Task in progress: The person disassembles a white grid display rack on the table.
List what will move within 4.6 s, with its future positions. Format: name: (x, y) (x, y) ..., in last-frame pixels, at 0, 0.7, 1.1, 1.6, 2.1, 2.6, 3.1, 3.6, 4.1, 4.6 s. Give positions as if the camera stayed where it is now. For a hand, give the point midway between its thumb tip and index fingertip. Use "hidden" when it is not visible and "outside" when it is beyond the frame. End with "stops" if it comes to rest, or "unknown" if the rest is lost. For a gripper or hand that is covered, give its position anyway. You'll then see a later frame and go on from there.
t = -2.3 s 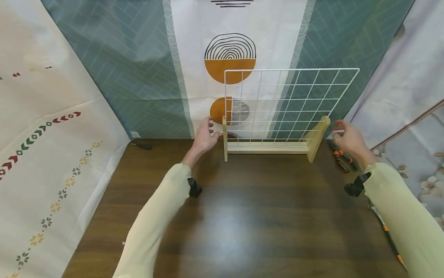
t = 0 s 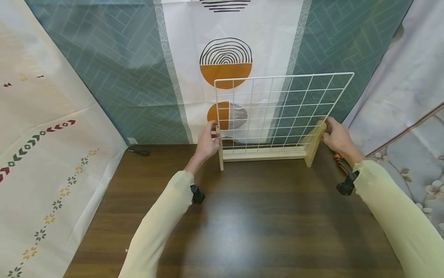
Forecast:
white wire grid panel: (271, 113) (269, 117) (267, 119) (266, 122) (264, 125) (262, 128) (260, 131) (257, 132) (255, 134) (252, 135)
wooden rack stand: (265, 154) (262, 158) (262, 159) (259, 162) (258, 165) (256, 168) (255, 171) (253, 173) (252, 174) (250, 175)
left hand: (216, 130) (212, 136) (211, 139) (208, 143) (206, 146) (203, 151) (201, 154) (198, 156) (196, 157) (193, 159)
right hand: (322, 125) (319, 130) (318, 131) (317, 133) (315, 136) (314, 137) (312, 139) (310, 140) (307, 141) (305, 141)

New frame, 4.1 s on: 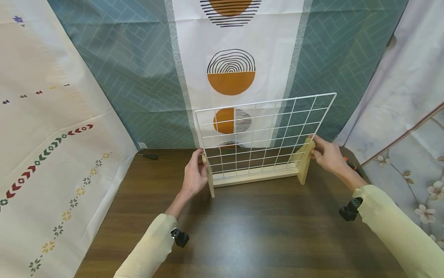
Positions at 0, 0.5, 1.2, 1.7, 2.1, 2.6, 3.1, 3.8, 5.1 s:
white wire grid panel: (259, 137) (256, 138) (248, 139) (242, 141) (239, 142) (235, 143) (232, 144) (227, 147) (226, 146)
wooden rack stand: (256, 175) (254, 176) (247, 177) (242, 178) (240, 179) (236, 180) (235, 181) (230, 184) (227, 184)
left hand: (203, 158) (200, 160) (193, 164) (188, 167) (184, 169) (180, 171) (177, 172) (172, 176) (172, 176)
right hand: (309, 143) (307, 144) (299, 143) (293, 143) (290, 143) (285, 143) (283, 143) (279, 145) (226, 154)

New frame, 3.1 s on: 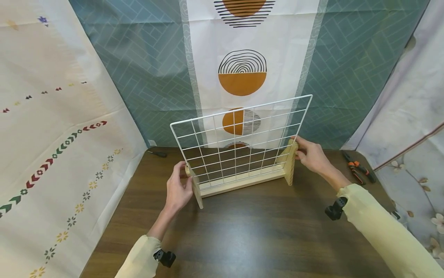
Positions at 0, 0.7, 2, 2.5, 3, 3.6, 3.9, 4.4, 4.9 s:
white wire grid panel: (241, 144) (236, 147) (236, 146) (236, 146) (236, 145) (236, 143) (236, 140) (236, 131) (236, 124)
right hand: (293, 144) (288, 146) (235, 154) (233, 150) (234, 148) (234, 146) (234, 142) (235, 135) (235, 129)

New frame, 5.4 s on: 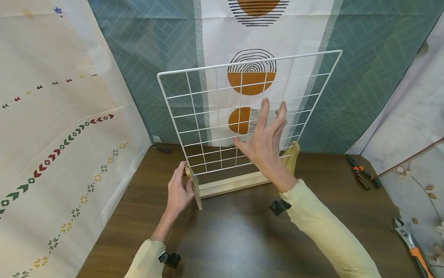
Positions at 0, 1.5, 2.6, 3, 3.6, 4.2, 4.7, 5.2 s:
white wire grid panel: (247, 112) (267, 78) (303, 106) (304, 113) (305, 122) (304, 126) (302, 132) (299, 136)
wooden rack stand: (242, 182) (243, 183) (241, 182) (241, 183) (238, 182) (236, 183) (234, 182) (230, 180)
left hand: (187, 172) (188, 172) (186, 173) (185, 175) (183, 177) (181, 180) (179, 183) (177, 186)
right hand: (245, 119) (272, 86) (298, 108) (301, 112) (302, 121) (301, 125) (299, 130) (296, 134)

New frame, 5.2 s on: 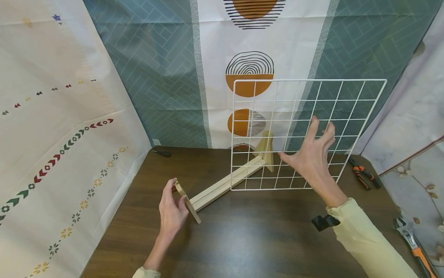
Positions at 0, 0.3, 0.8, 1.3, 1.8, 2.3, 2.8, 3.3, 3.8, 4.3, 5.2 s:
white wire grid panel: (298, 137) (297, 138) (296, 139) (295, 140) (293, 141) (292, 143) (291, 145) (291, 146) (292, 148) (291, 150) (287, 153)
wooden rack stand: (230, 182) (228, 182) (225, 181) (223, 181) (221, 182) (220, 183) (218, 183) (217, 182) (215, 182) (212, 181) (207, 182)
left hand: (177, 189) (176, 191) (175, 194) (174, 197) (173, 200) (173, 202) (172, 204) (173, 207) (174, 208) (173, 211) (175, 214)
right hand: (295, 135) (295, 137) (294, 138) (292, 139) (291, 140) (290, 142) (290, 143) (290, 144) (289, 146) (289, 147) (285, 151)

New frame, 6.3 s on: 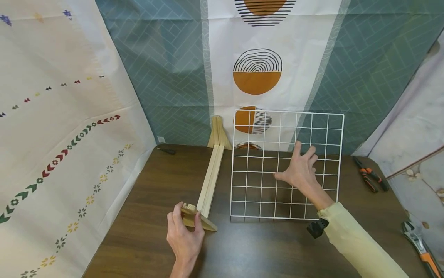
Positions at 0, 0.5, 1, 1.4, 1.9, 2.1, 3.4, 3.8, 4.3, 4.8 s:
white wire grid panel: (285, 162) (283, 168) (281, 174) (280, 179) (278, 183) (278, 184) (276, 190) stops
right hand: (285, 158) (282, 162) (279, 167) (278, 171) (275, 175) (275, 176) (273, 181) stops

